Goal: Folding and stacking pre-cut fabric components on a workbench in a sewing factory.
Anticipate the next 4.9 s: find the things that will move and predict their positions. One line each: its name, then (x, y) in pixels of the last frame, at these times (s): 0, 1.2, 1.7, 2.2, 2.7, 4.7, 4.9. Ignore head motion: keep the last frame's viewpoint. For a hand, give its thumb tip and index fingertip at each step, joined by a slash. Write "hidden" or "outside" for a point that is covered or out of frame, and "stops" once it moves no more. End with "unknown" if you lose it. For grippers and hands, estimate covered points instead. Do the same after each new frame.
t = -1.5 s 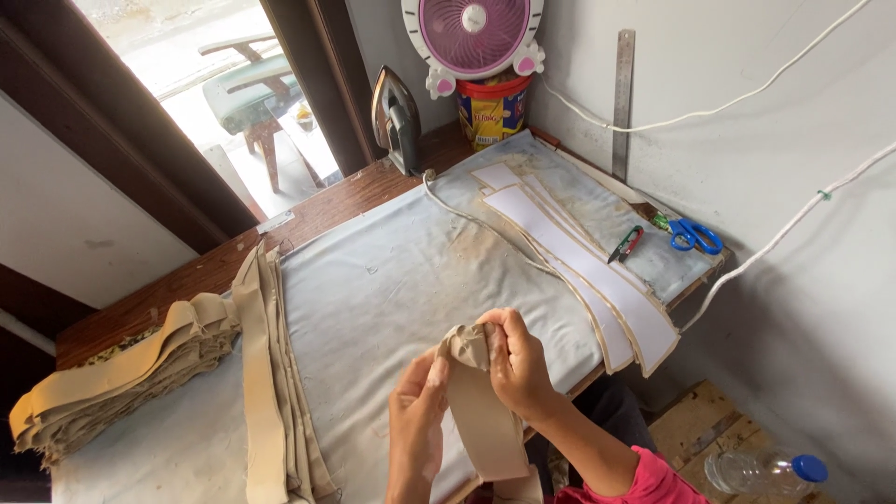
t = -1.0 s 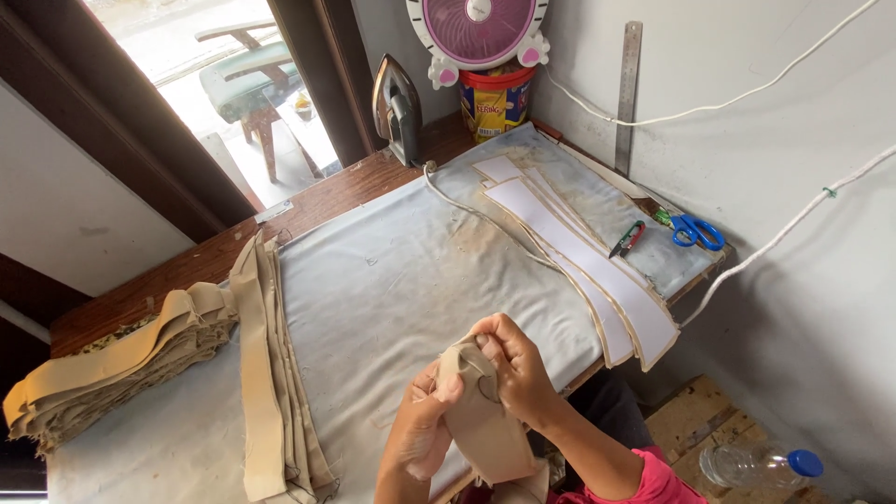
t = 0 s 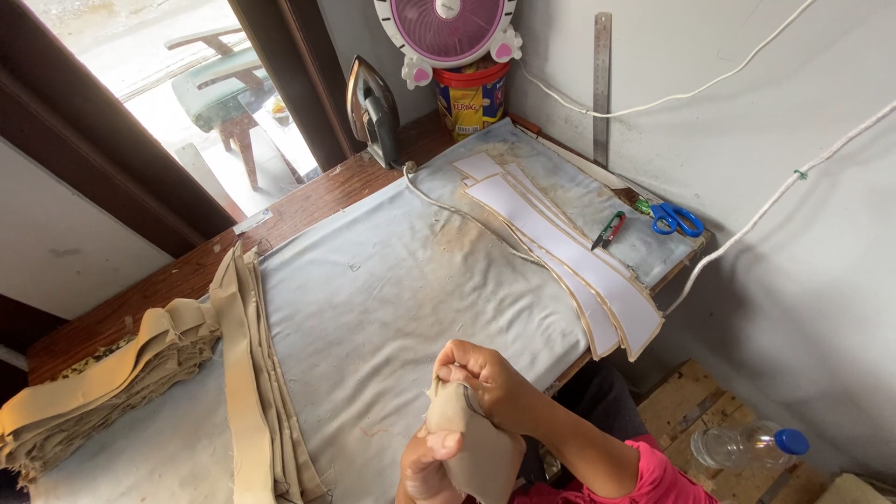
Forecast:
beige fabric collar piece: (480, 448) (440, 440) (446, 443) (457, 450) (472, 397) (242, 343) (242, 343)
left hand: (455, 438)/(478, 392) (422, 386)/(420, 406) (434, 388)/(433, 414) (443, 400)/(433, 438) (483, 417)/(468, 395) (380, 462)/(370, 440) (457, 445)/(459, 421)
right hand: (443, 370)/(448, 387) (451, 409)/(445, 410) (501, 317)/(495, 328) (500, 305)/(498, 328) (492, 387)/(500, 401) (574, 293)/(599, 263) (580, 298)/(605, 268)

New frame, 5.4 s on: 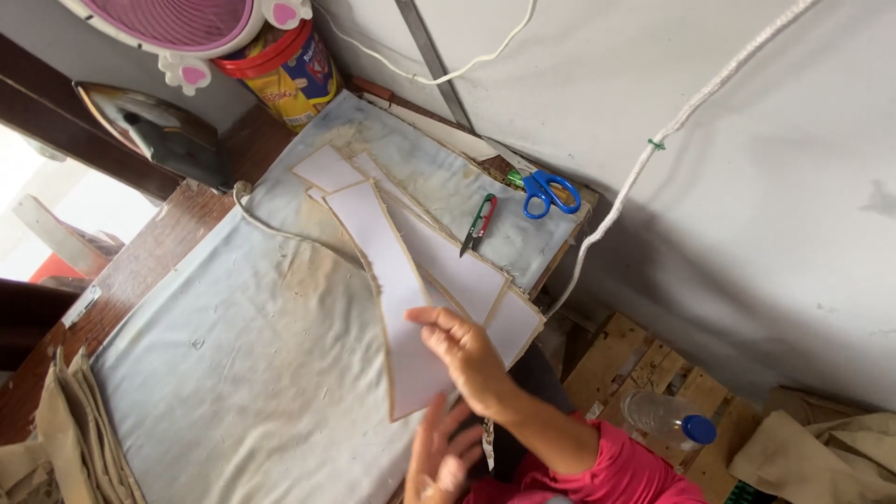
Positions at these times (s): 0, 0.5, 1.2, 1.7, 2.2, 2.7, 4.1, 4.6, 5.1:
beige collar piece with white interfacing: (399, 287) (356, 408) outside outside outside outside outside outside outside
left hand: (455, 462)/(436, 399) (319, 472)/(341, 436) outside outside outside outside outside outside outside
right hand: (425, 331)/(405, 320) (384, 503)/(367, 426) outside outside outside (341, 466)/(326, 488) outside outside outside

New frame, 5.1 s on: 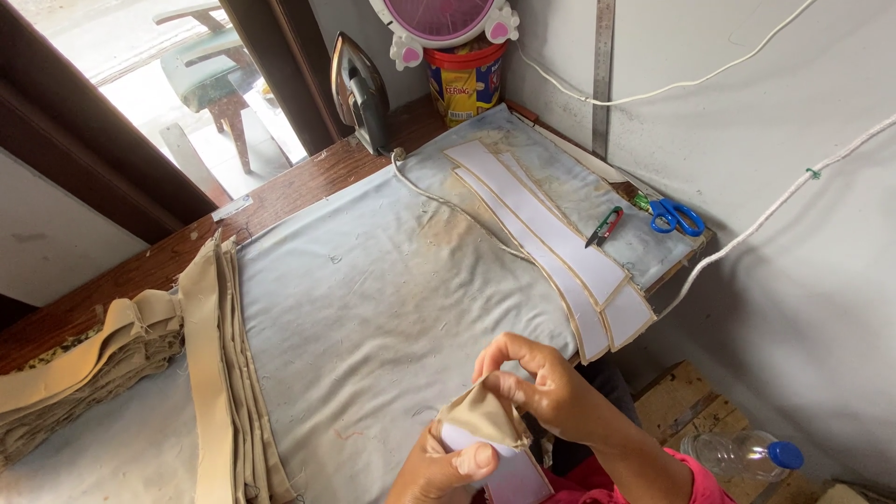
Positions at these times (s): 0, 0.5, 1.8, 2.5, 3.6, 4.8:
beige collar piece with white interfacing: (493, 437) (497, 424) (482, 414) (458, 430) (466, 421) (482, 443)
left hand: (489, 452)/(529, 405) (471, 431)/(482, 426) (467, 402)/(468, 379) (421, 382)/(409, 397) (404, 423)/(401, 425) (479, 429)/(449, 396)
right hand: (485, 375)/(486, 383) (480, 377)/(502, 391) (472, 453)/(470, 447) (491, 465)/(490, 430) (519, 439)/(494, 401) (492, 388)/(497, 401)

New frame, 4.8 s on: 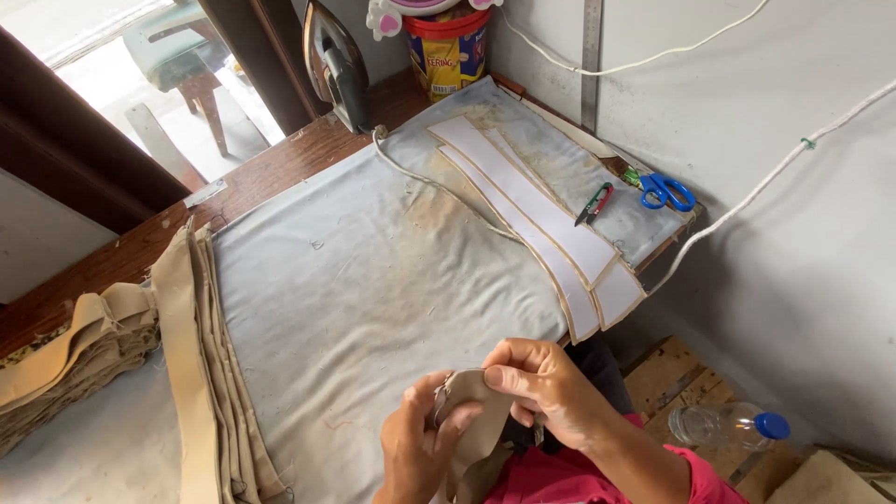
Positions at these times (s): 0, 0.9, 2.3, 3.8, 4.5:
beige collar piece with white interfacing: (476, 427) (465, 430) (454, 359) (474, 398) (472, 423)
left hand: (473, 412)/(442, 380) (439, 407)/(426, 395) (329, 410)/(350, 374) (425, 364)/(431, 352) (425, 382)/(446, 391)
right hand: (485, 372)/(490, 385) (535, 325)/(549, 341) (498, 328)/(466, 310) (428, 342)/(477, 339) (441, 323)/(483, 348)

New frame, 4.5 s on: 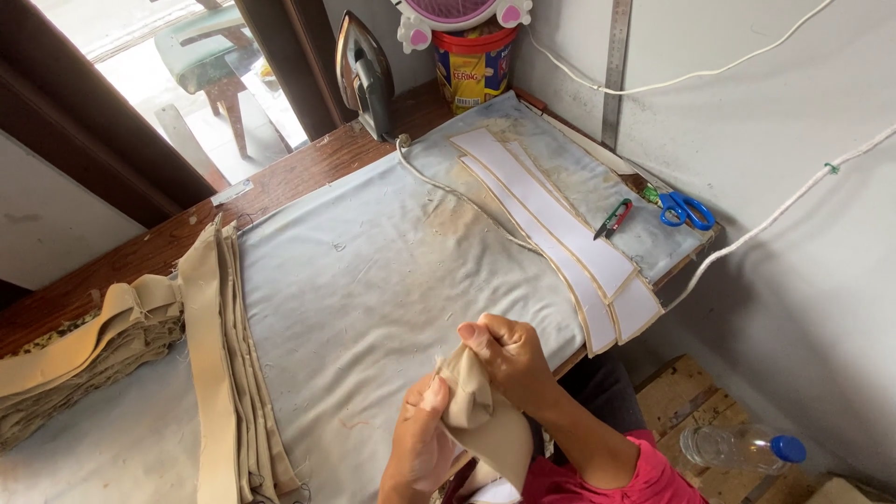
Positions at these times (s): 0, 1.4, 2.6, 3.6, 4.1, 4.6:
beige collar piece with white interfacing: (490, 427) (448, 404) (464, 438) (485, 444) (606, 333) (258, 254)
left hand: (446, 384)/(465, 395) (404, 377)/(424, 352) (441, 410)/(449, 433) (450, 421)/(460, 434) (534, 462)/(513, 424) (222, 367)/(230, 351)
right hand: (464, 327)/(503, 354) (492, 361)/(471, 363) (542, 334)/(549, 348) (569, 344)/(588, 355) (630, 283)/(616, 268) (418, 206)/(418, 202)

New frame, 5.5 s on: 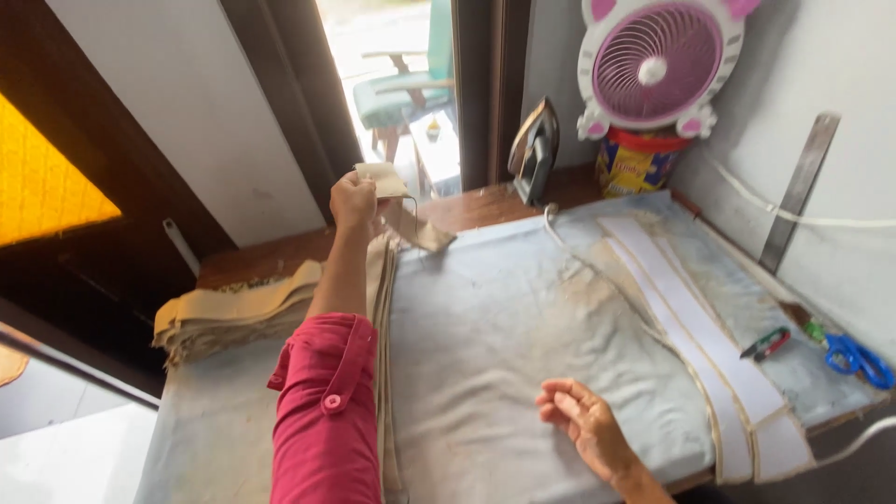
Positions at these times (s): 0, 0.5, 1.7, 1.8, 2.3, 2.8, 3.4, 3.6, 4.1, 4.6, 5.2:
beige collar piece with white interfacing: (399, 213) (330, 290) (336, 286) (359, 354) (364, 354) (375, 299) (369, 322) stops
left hand: (366, 180)/(370, 173) (314, 353)/(320, 341) (305, 360)/(307, 361) (323, 441)/(331, 425) (367, 301)/(365, 305) (383, 316)/(372, 283) (388, 335)/(366, 309) (405, 416)/(401, 371) (490, 475)/(473, 425) (494, 471)/(482, 428) outside/(629, 472)
right hand: (558, 399)/(547, 390) (557, 394)/(544, 385) (556, 396)/(543, 389) (554, 399)/(541, 391) (556, 395)/(542, 389) (556, 393)/(541, 387) (554, 419)/(543, 405) outside/(570, 479) outside outside outside

